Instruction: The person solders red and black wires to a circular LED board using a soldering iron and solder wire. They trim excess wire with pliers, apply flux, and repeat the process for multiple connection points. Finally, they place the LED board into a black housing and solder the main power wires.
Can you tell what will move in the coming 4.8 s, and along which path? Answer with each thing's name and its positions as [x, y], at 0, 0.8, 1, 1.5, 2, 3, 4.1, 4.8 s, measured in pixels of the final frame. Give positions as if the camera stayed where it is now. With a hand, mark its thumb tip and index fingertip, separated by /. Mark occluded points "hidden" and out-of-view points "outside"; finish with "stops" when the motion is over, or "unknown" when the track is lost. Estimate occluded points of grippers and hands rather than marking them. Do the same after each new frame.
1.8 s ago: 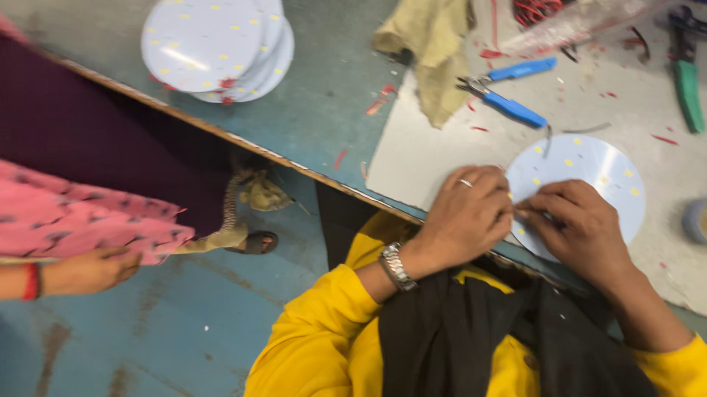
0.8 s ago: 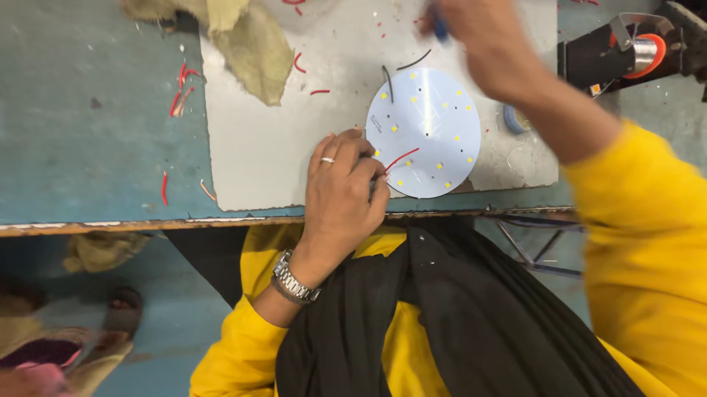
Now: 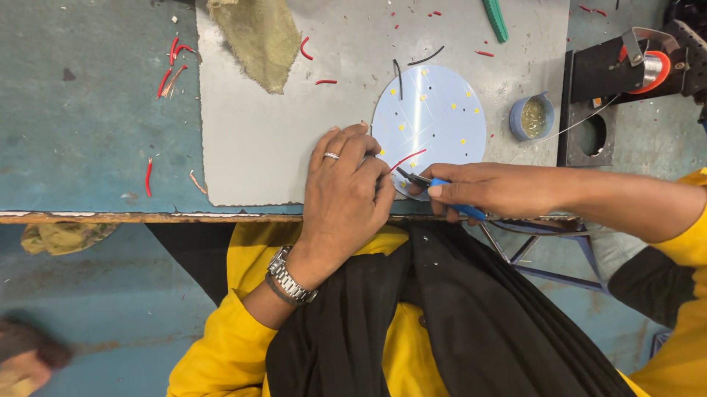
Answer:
blue-handled wire cutters: [440, 189] [431, 187] [431, 189] [430, 185] [428, 182] [422, 188] [423, 189] [394, 80]
short red wire: [408, 158] [413, 159] [413, 160] [411, 157] [407, 156] [404, 160] [404, 161] [395, 151]
left hand: [385, 174]/[379, 171] [389, 175]/[383, 174] [388, 176]/[383, 175] [382, 185]/[382, 180] [389, 177]/[386, 171] [390, 178]/[383, 178] [392, 179]/[384, 179] [388, 189]/[386, 182]
right hand: [433, 190]/[418, 202] [423, 196]/[424, 201] [424, 199]/[422, 200] [422, 194]/[423, 194] [419, 194]/[412, 192] [417, 194]/[422, 206] [421, 196]/[406, 201] [393, 100]/[389, 58]

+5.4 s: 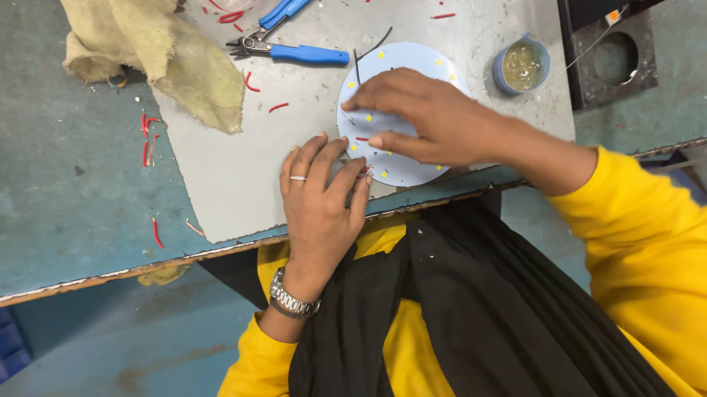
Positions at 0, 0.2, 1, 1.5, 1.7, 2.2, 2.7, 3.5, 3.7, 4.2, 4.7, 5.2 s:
right hand: [371, 141]/[349, 103] [379, 143]/[364, 115] [383, 143]/[370, 118] [384, 142]/[370, 119] [384, 141]/[369, 119] [384, 143]/[370, 120] [380, 144]/[364, 122] [377, 142]/[364, 124] [377, 143]/[365, 125] [628, 66]/[631, 45] [653, 60]/[653, 58] [591, 141]/[583, 135]

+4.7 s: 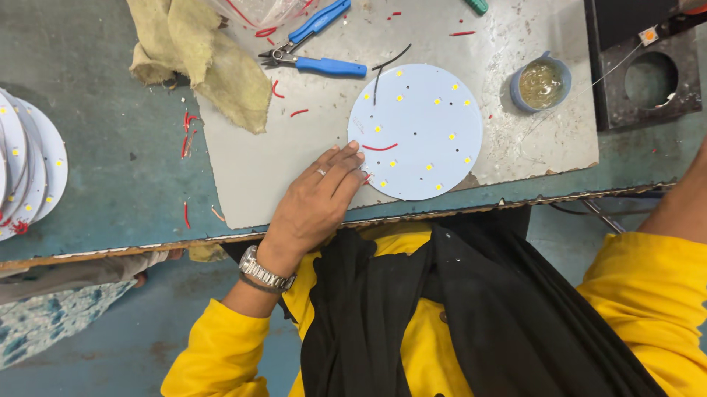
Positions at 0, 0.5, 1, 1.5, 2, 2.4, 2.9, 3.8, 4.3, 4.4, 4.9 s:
blue-handled soldering iron: hidden [604, 173] [507, 176] [495, 180] [537, 172] [625, 145] outside hidden hidden hidden outside
green-handled wire stripper: [478, 6] [478, 6] [478, 6] [478, 6] [478, 6] [478, 6] [478, 6] outside outside outside [511, 232]
short red wire: [380, 148] [380, 148] [380, 148] [380, 148] [380, 148] [387, 145] [363, 131] [349, 170] [369, 168] [371, 168] [489, 185]
left hand: [356, 186]/[358, 173] [357, 180]/[362, 166] [353, 179]/[357, 170] [351, 180]/[354, 170] [329, 168]/[333, 151] [373, 156]/[381, 141] [350, 139]/[351, 130] [342, 179]/[349, 175] [367, 177]/[379, 170] [371, 175]/[379, 169] [477, 193]/[480, 186]
right hand: [705, 84]/[706, 82] [606, 169]/[600, 162] [463, 171]/[468, 160] [445, 177]/[453, 166] [491, 166]/[495, 157] [645, 131]/[627, 130] outside unknown

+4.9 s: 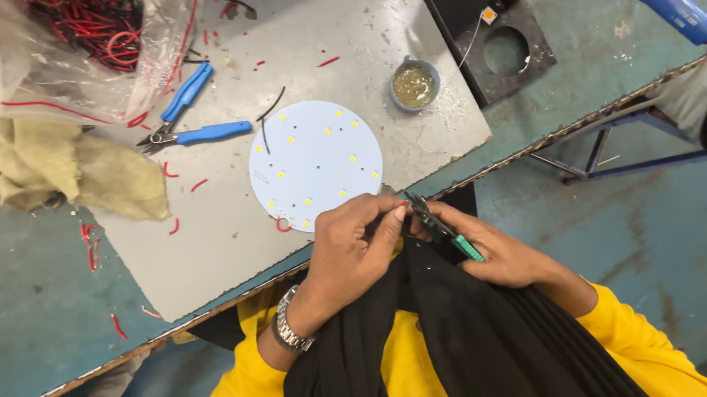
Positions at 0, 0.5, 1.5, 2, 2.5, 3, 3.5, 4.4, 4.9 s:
green-handled wire stripper: [447, 232] [444, 225] [451, 230] [355, 58] [352, 6] stops
small blue flux cup: [414, 85] [414, 85] [414, 85] [414, 85] [414, 85] [426, 105] [429, 166] [456, 73] [435, 66]
short red wire: [404, 204] [406, 199] [416, 203] [380, 216] [382, 205] [383, 194] [409, 178] [377, 189] [295, 218]
left hand: [399, 213]/[401, 204] [401, 204]/[402, 206] [413, 210]/[413, 210] [377, 227]/[379, 218] [368, 220]/[363, 219] [378, 201]/[373, 201] [404, 191]/[400, 186] [370, 197]/[367, 193] [290, 230]/[284, 228]
right hand: [456, 269]/[414, 208] [442, 257]/[420, 201] [454, 257]/[434, 219] [377, 90]/[374, 39] [418, 91]/outside [415, 139]/[444, 54] [415, 196]/[475, 138] [437, 112]/[506, 26] unknown

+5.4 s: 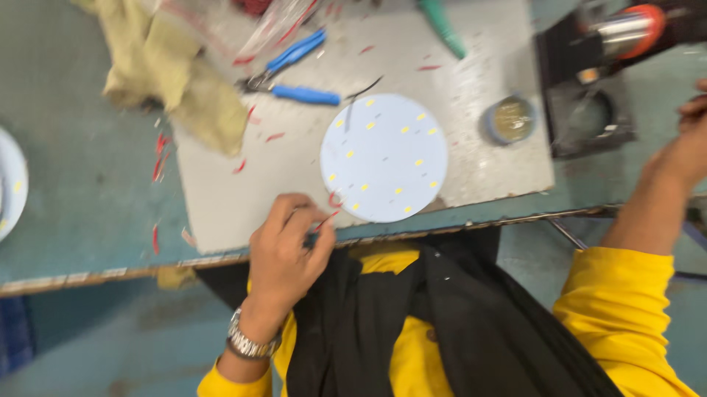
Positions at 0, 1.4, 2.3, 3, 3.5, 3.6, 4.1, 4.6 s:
blue-handled soldering iron: hidden [535, 168] [483, 187] [489, 186] [474, 191] [471, 197] [494, 182] [496, 197]
short red wire: [328, 218] [351, 191] hidden [348, 188] hidden hidden hidden hidden
left hand: [328, 219]/[322, 217] [345, 193]/[342, 192] stops
right hand: outside [544, 162]/[537, 157] [468, 185]/[468, 177] [475, 185]/[473, 174] [455, 189]/[457, 180] [451, 193]/[453, 183] [484, 179]/[482, 172] [484, 197]/[482, 187]

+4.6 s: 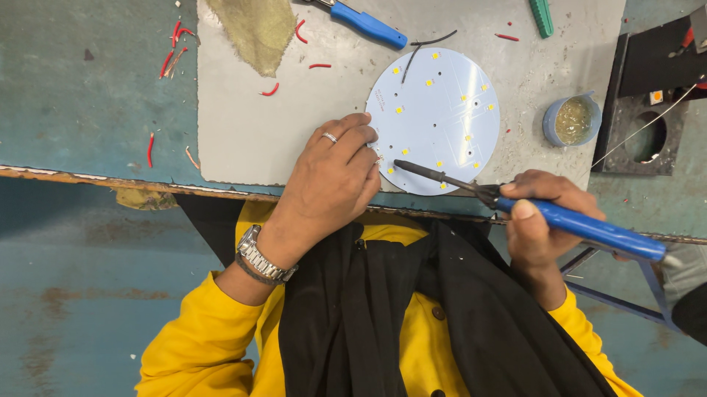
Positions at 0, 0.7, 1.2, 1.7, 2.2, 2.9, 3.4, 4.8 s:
blue-handled soldering iron: [534, 207] [513, 211] [516, 202] [545, 199] outside hidden hidden hidden
short red wire: hidden hidden hidden hidden hidden [362, 156] [353, 144] [363, 144]
left hand: [373, 167]/[371, 156] [375, 164]/[371, 155] [376, 163]/[372, 152] [376, 162]/[371, 152] [350, 168]/[350, 162] [359, 176]/[373, 122] [358, 175]/[362, 90] [364, 161]/[359, 135]
right hand: [521, 204]/[516, 192] [497, 206]/[498, 191] [500, 199]/[498, 182] [531, 194]/[542, 182] outside [514, 169]/[526, 158] [385, 147]/[348, 135] [382, 141]/[376, 131]

